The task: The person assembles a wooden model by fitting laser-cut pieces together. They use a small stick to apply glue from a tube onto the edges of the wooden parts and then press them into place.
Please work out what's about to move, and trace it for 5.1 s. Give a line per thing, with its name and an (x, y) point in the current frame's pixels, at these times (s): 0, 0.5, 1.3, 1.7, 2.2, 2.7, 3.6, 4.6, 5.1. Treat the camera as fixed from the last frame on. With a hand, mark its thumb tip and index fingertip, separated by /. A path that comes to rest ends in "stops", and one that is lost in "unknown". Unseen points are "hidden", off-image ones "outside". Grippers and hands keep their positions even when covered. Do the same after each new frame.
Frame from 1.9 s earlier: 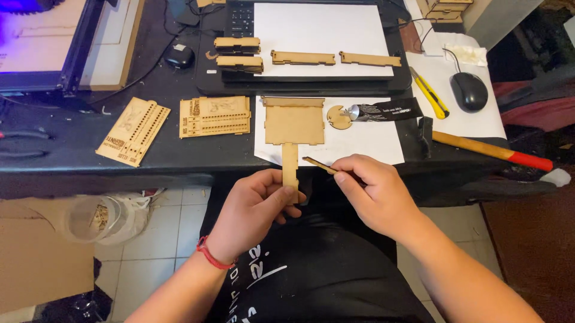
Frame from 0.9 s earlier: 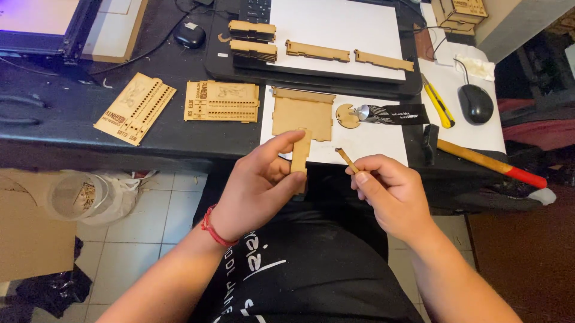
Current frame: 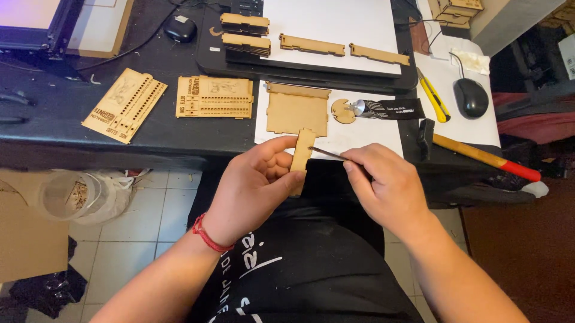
notched flat wooden strip: (300, 161) (302, 163) (307, 174) (306, 169) (305, 169) (307, 170) (306, 168) (309, 176) (309, 177)
thin wooden glue stick: (339, 157) (342, 155) (343, 170) (348, 161) (352, 151) (352, 147) (352, 149) stops
left hand: (303, 176)/(302, 141) (302, 178)/(300, 144) (309, 185)/(312, 152) (307, 185)/(302, 149) (309, 185)/(303, 148) (311, 184)/(306, 150) (305, 177)/(306, 164) (304, 184)/(306, 171) (305, 184)/(310, 178)
right hand: (347, 159)/(341, 158) (357, 154)/(354, 152) (348, 171)/(340, 167) (360, 164)/(355, 159) (367, 153)/(362, 151) (364, 152)/(360, 147) (363, 155)/(358, 151) (365, 150)/(361, 150) (370, 153)/(366, 150)

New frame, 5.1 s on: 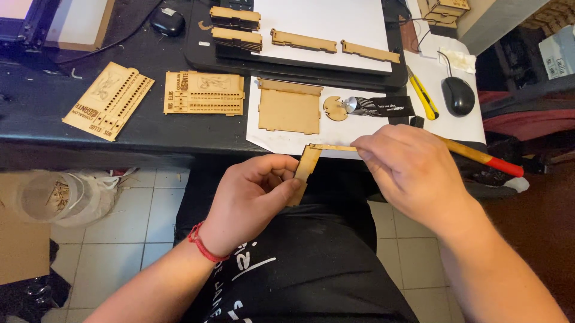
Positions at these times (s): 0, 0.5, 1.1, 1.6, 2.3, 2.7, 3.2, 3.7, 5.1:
notched flat wooden strip: (303, 174) (302, 174) (300, 175) (300, 176) (298, 181) (299, 184) (308, 188) (309, 177) (307, 177)
thin wooden glue stick: (344, 148) (351, 148) (349, 146) (354, 145) (356, 148) (359, 150) (364, 152) (369, 154) (361, 152)
left hand: (299, 181)/(304, 175) (298, 182)/(303, 179) (297, 179)/(300, 175) (296, 181)/(301, 177) (293, 181)/(301, 177) (294, 185)/(305, 177) (303, 192)/(310, 184) (302, 184)/(306, 174) (300, 184)/(305, 174)
right hand: (364, 149)/(359, 146) (371, 152)/(372, 148) (383, 141)/(371, 144) (374, 132)/(368, 136) (378, 132)/(372, 141) (384, 133)/(378, 145) (385, 145)/(385, 148) (390, 156)/(384, 149) (377, 152)/(374, 147)

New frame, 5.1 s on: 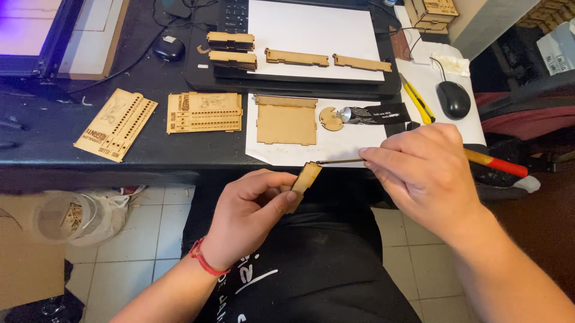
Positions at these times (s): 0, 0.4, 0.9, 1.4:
notched flat wooden strip: (301, 187) (302, 187) (291, 175) (290, 175)
thin wooden glue stick: (351, 161) (351, 162) (348, 182) (350, 184)
left hand: (295, 195)/(300, 184) (297, 194)/(299, 185) (273, 187)/(291, 180) (276, 189)/(292, 183)
right hand: (367, 160)/(363, 155) (367, 161)/(363, 156) (365, 182)/(357, 175) (361, 189)/(356, 179)

